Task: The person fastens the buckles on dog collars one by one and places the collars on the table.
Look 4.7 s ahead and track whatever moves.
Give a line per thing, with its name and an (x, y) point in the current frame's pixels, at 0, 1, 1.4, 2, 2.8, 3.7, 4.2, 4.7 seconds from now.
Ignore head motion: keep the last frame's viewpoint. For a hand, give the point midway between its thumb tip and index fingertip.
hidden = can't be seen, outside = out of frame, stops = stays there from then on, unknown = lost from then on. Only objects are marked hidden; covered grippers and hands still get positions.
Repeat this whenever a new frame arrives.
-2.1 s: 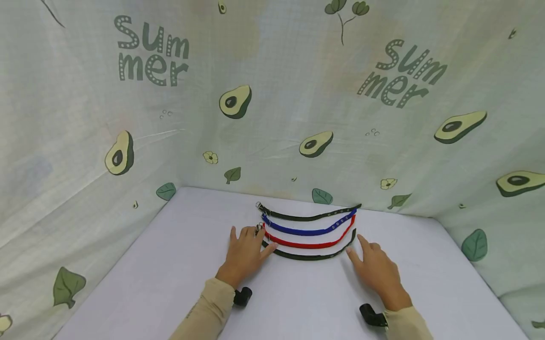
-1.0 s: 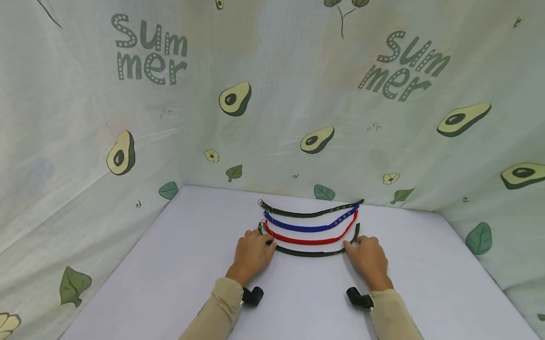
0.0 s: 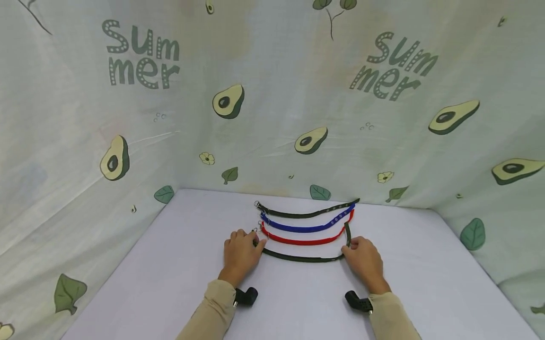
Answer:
dark green dog collar: (304, 260) (308, 264) (310, 270) (306, 274) (299, 283) (296, 291) (299, 296) (309, 292)
left hand: (262, 247) (262, 220) (274, 215) (272, 211) (273, 214) (286, 222) (295, 227) (306, 229)
right hand: (352, 249) (352, 236) (348, 230) (339, 225) (320, 231) (309, 235) stops

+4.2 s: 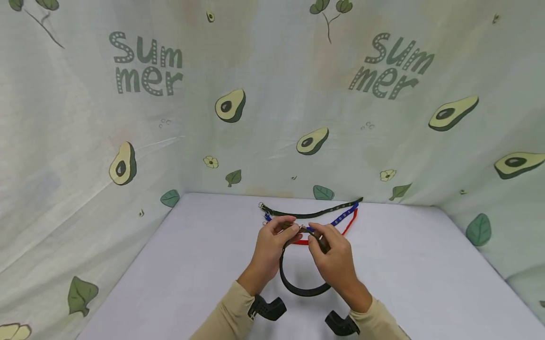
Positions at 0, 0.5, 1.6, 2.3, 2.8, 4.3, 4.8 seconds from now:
dark green dog collar: (305, 293) (314, 289) (315, 270) (310, 266) (311, 278) (307, 277) (306, 275)
left hand: (299, 226) (310, 228) (303, 220) (311, 230) stops
right hand: (312, 235) (312, 232) (321, 233) (323, 227) (329, 219) (330, 222) (327, 230)

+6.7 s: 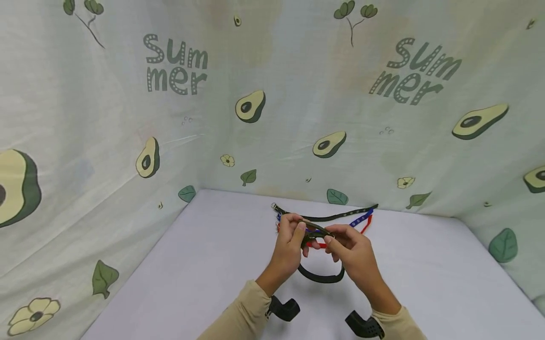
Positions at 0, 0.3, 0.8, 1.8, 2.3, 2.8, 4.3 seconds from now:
left hand: (306, 223) (304, 222) (323, 235) (332, 240) (329, 241) (322, 234) (319, 229)

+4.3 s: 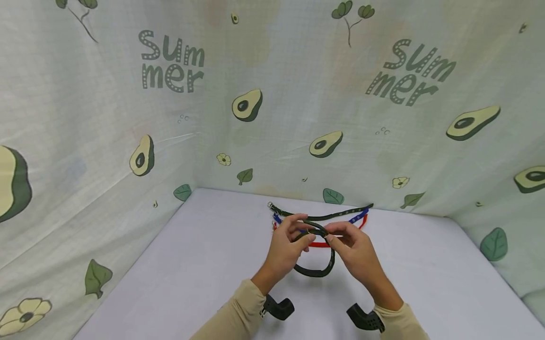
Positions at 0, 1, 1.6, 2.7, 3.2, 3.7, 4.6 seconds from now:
dark green dog collar: (313, 273) (313, 280) (303, 287) (307, 277) (306, 276) (306, 278) (297, 283)
left hand: (315, 228) (322, 238) (316, 245) (317, 234) (310, 229) (305, 229) (299, 234)
right hand: (329, 236) (333, 234) (328, 245) (328, 235) (323, 237) (322, 239) (313, 240)

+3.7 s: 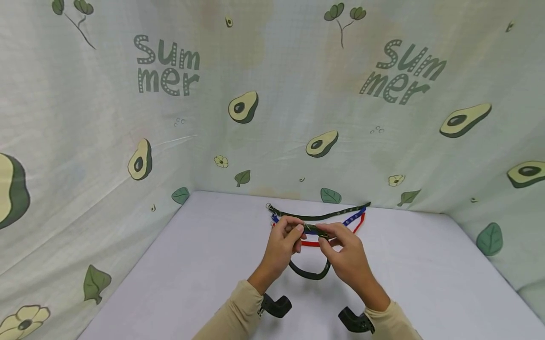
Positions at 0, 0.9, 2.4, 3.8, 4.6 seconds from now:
dark green dog collar: (307, 275) (298, 281) (277, 274) (259, 271) (257, 271)
left hand: (305, 227) (298, 233) (269, 237) (247, 243) (245, 241)
right hand: (321, 237) (313, 238) (293, 256) (276, 257) (279, 254)

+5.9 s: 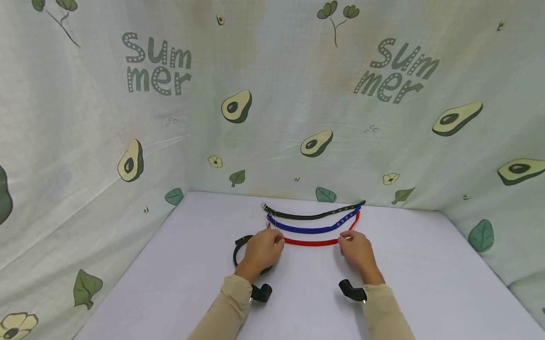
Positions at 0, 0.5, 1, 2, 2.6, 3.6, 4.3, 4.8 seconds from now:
red dog collar: (314, 244) (314, 243) (316, 244) (319, 248) (318, 245) (312, 252) (311, 270) (310, 279)
left hand: (285, 244) (289, 241) (291, 245) (293, 241) (293, 235) (273, 219) (278, 221) (285, 223)
right hand: (344, 240) (346, 236) (348, 242) (354, 241) (351, 235) (345, 231) (337, 235) (328, 238)

